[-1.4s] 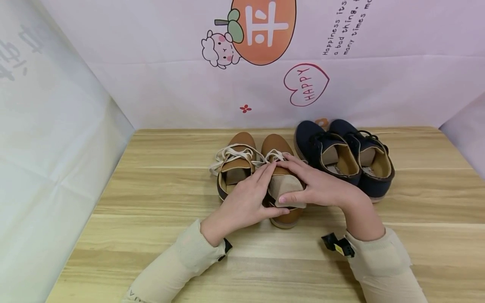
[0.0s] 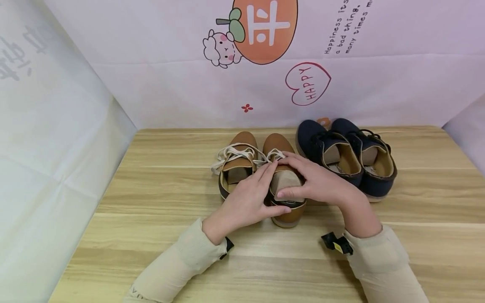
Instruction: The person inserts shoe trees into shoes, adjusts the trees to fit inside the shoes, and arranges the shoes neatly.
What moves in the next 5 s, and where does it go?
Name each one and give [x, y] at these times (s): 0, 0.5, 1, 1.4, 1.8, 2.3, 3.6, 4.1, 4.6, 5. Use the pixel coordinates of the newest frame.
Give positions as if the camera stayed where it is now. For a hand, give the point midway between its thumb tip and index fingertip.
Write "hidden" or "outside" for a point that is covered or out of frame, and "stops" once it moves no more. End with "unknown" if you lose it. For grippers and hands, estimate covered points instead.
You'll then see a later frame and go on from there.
right hand: [280, 178] [281, 178] [282, 177] [283, 177] [281, 175] [284, 169] stops

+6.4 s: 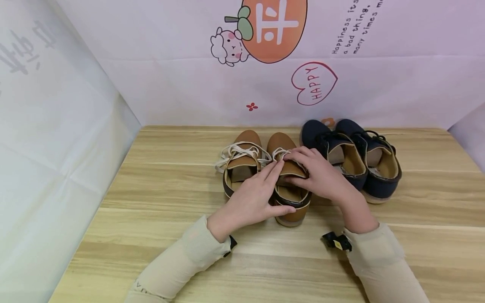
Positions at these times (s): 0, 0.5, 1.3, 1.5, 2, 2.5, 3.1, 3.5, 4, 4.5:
beige cardboard shoe tree: [287, 180] [288, 181] [284, 180] [283, 180] [280, 180] [280, 179] [283, 169] [284, 163] stops
brown shoe with white laces: [289, 175] [288, 177] [284, 176] [283, 176] [280, 177] [281, 176] [283, 166] [285, 162] stops
left hand: [294, 184] [276, 183] [239, 178] [242, 178] [244, 177] [245, 176] [248, 168] [250, 163] stops
right hand: [290, 170] [302, 174] unknown

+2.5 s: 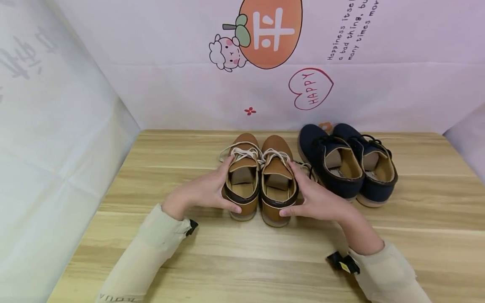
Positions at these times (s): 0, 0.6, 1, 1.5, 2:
beige cardboard shoe tree: [277, 182] [280, 172] [281, 166] stops
brown shoe with white laces: [278, 178] [280, 169] [282, 165] stops
brown shoe with white laces: [242, 175] [246, 168] [248, 163] stops
left hand: [242, 179] [246, 171] [248, 166] stops
right hand: [288, 183] [290, 174] [293, 169] unknown

